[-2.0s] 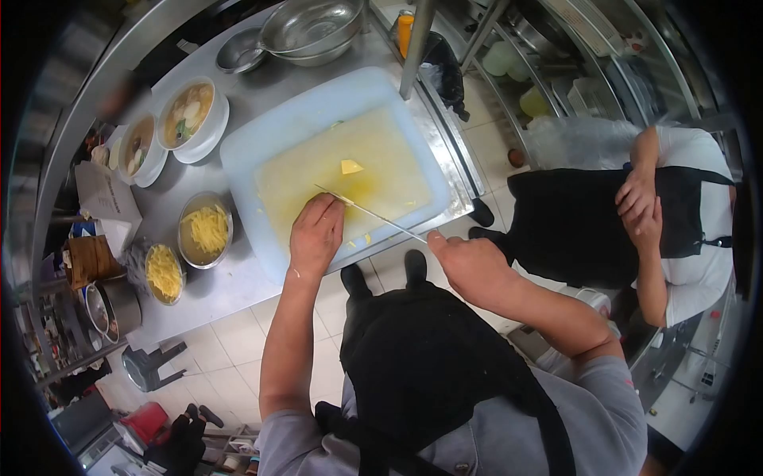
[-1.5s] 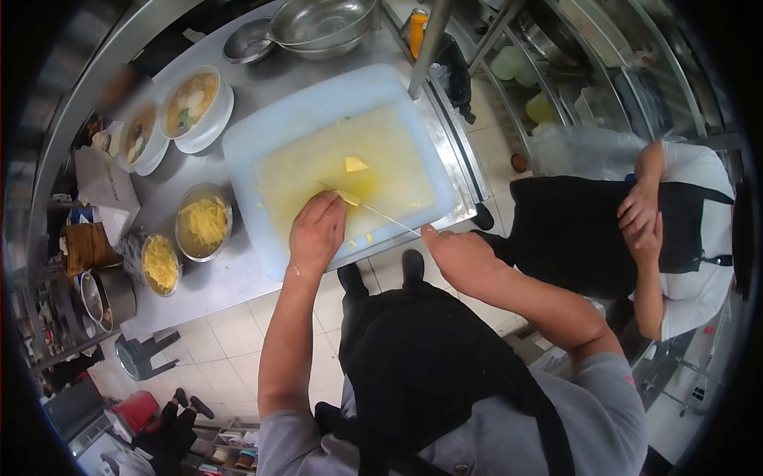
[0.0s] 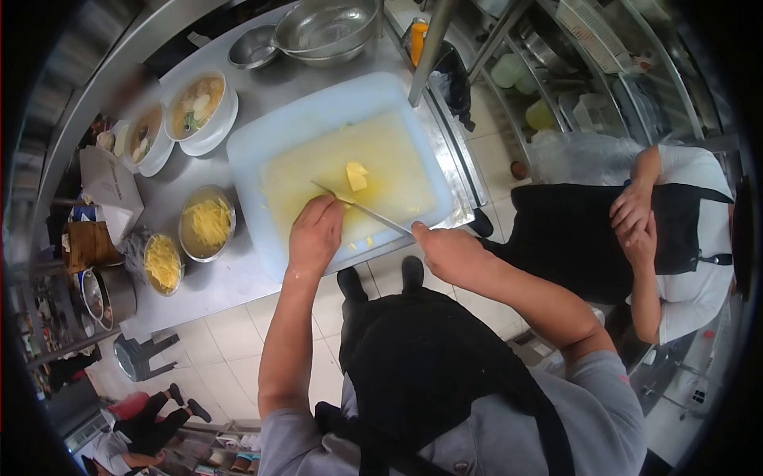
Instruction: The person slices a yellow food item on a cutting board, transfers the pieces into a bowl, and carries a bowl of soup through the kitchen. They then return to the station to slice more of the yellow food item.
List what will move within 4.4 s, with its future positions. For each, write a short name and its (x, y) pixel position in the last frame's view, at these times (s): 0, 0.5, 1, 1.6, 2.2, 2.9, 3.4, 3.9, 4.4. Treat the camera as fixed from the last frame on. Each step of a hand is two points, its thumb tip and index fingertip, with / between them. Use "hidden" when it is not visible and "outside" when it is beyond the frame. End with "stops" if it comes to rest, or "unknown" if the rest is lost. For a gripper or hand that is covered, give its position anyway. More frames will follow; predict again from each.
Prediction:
knife with orange handle: (401, 228) (410, 236) (427, 244) (433, 250) (423, 252) (417, 253) (409, 249) (406, 248) (402, 244)
left hand: (337, 211)/(337, 207) (347, 210)/(350, 196) (333, 203)/(339, 181) (332, 218)/(339, 203) (351, 215)/(344, 198) (344, 219)/(347, 210) stops
right hand: (435, 253)/(426, 233) (443, 257)/(433, 242) (463, 272)/(453, 254) (459, 277)/(451, 257) (446, 281)/(444, 261) (441, 285)/(435, 262) (441, 281)/(431, 260) (438, 279)/(428, 259) (434, 273)/(422, 252)

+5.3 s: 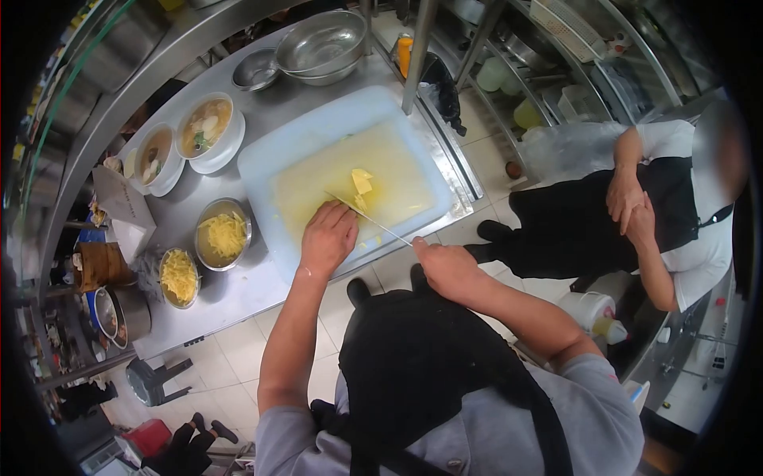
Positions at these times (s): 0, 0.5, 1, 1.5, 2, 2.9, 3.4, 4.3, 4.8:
knife with orange handle: (404, 242) (403, 243) (401, 243) (424, 228) (425, 218) (420, 209) (418, 211) stops
left hand: (353, 221)/(353, 216) (352, 219)/(352, 216) (350, 218)/(350, 213) (354, 190)/(355, 181) (356, 189)/(360, 181) (355, 191)/(359, 183) (359, 193)/(362, 184) (359, 192)/(359, 189) (358, 192)/(358, 191)
right hand: (437, 266)/(423, 244) (434, 267)/(420, 244) (427, 267)/(422, 251) (453, 255)/(443, 237) (455, 244)/(443, 224) (453, 232)/(443, 221) (451, 233)/(439, 219) (446, 235)/(434, 219) (448, 237)/(438, 224)

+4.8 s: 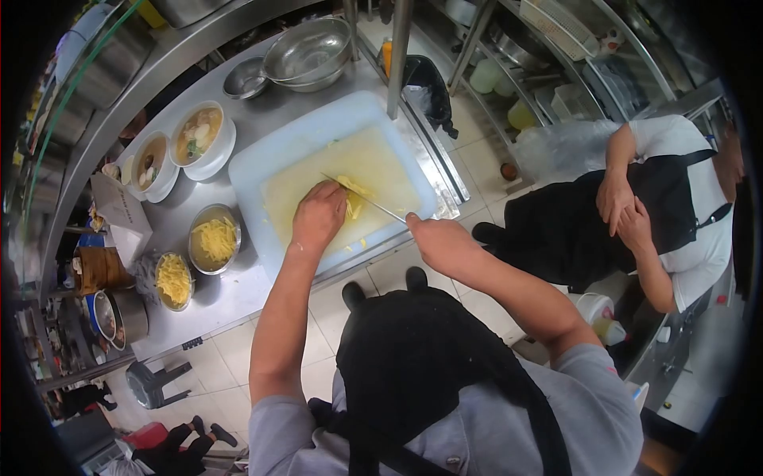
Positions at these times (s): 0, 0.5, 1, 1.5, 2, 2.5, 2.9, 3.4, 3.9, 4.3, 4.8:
knife with orange handle: (397, 217) (394, 216) (393, 218) (394, 214) (418, 226) (411, 212) (446, 248) (390, 248) (383, 254) (297, 247) (259, 256)
stack of yellow food slices: (353, 188) (350, 190) (350, 191) (345, 201) (354, 196) (354, 190) (348, 198) (346, 202) (337, 210) (240, 216) (229, 228)
yellow food piece: (353, 208) (353, 208) (353, 208) (331, 216) hidden hidden hidden hidden (298, 218) stops
left hand: (342, 197)/(342, 196) (340, 199)/(340, 198) (340, 201)/(341, 198) (321, 215)/(322, 204) (336, 186)/(340, 166) (352, 215)/(359, 191) (326, 192)/(336, 167) (326, 196)/(339, 182) (337, 217)/(328, 200) (236, 226)/(224, 210) (209, 230)/(195, 214)
right hand: (431, 241)/(421, 227) (428, 239)/(417, 224) (426, 240)/(414, 223) (424, 238)/(415, 221) (443, 253)/(434, 233) (443, 232)/(436, 217) (461, 278)/(457, 261) (402, 270)/(398, 256) (401, 282)/(394, 267) (313, 264)/(302, 241) (259, 279)/(260, 264)

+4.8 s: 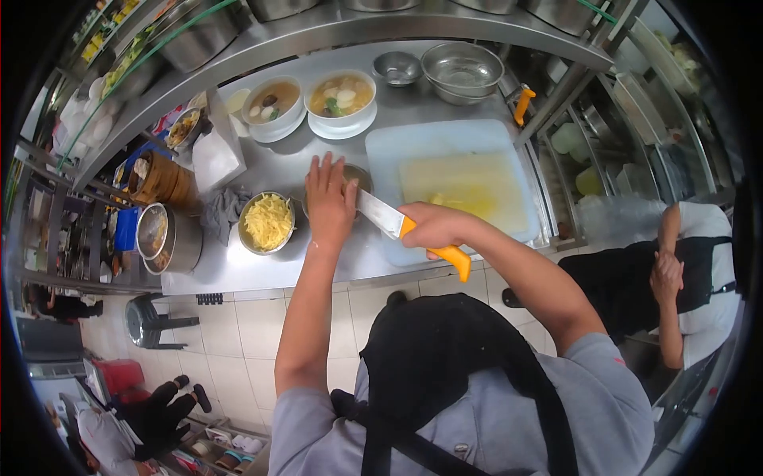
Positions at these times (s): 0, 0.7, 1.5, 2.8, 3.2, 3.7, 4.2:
knife with orange handle: (396, 224) (474, 204) (485, 187) stops
stack of yellow food slices: (360, 189) (335, 198) stops
white bowl of noodle soup with saucer: (341, 98) (341, 98) (341, 98) (345, 106) (314, 128) (222, 362) (202, 458)
left hand: (353, 182)/(345, 161) (324, 186)/(323, 179) (225, 211)/(226, 210) (298, 109)/(305, 108) (260, 149)/(271, 144) (202, 380)/(205, 360) (214, 474)/(212, 463)
right hand: (404, 242)/(399, 231) (501, 227)/(493, 213) (440, 143)/(438, 135) (374, 73)/(360, 92) (349, 89)/(337, 113) (227, 323)/(228, 334) (184, 431)/(198, 436)

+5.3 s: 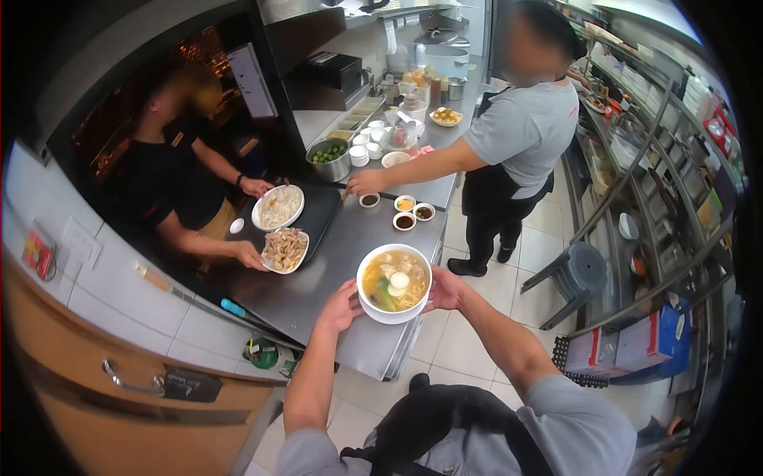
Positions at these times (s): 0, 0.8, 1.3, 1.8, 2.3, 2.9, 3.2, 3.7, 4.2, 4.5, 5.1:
white bowl of noodle soup with saucer: (395, 281) (378, 267) stops
left hand: (358, 281)/(363, 278) (417, 348)/(422, 345) (480, 462)/(477, 462) unknown
right hand: (426, 264)/(413, 272) (479, 376)/(475, 374) outside unknown

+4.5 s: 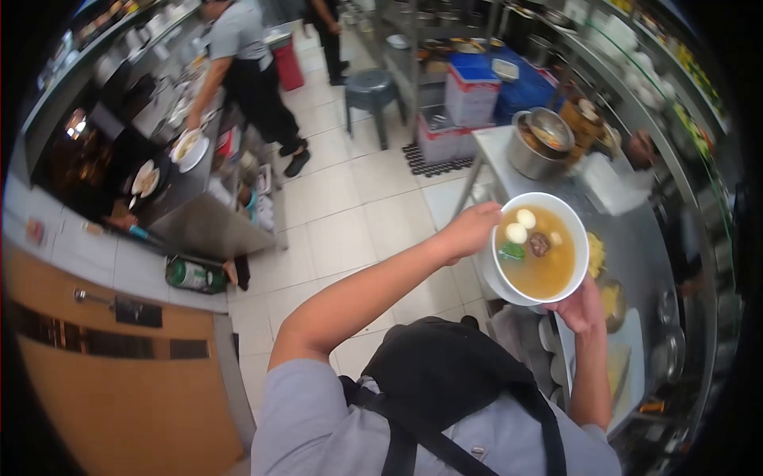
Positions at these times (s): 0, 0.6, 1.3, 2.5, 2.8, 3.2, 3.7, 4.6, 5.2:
knife with orange handle: (614, 403) (614, 403) (614, 403) (614, 403) (614, 403) (614, 403) (614, 403) (599, 423) (591, 420)
white bowl of mushroom soup with saucer: (538, 248) (272, 192) (195, 185) (170, 194) hidden hidden hidden hidden hidden
left hand: (501, 212)/(508, 215) (237, 198)/(247, 193) (172, 192)/(176, 190) (197, 245)/(200, 249) (275, 229)/(276, 234) (393, 254)/(392, 252) (603, 378)/(610, 371) (599, 377)/(606, 378) (596, 381)/(602, 382)
right hand: (581, 263)/(555, 256) (302, 171)/(290, 182) (204, 167)/(201, 177) (241, 194)/(249, 201) (330, 240)/(337, 244) (432, 357)/(430, 357) (582, 412)/(580, 411) (594, 437)/(597, 429) (578, 440)/(593, 423)

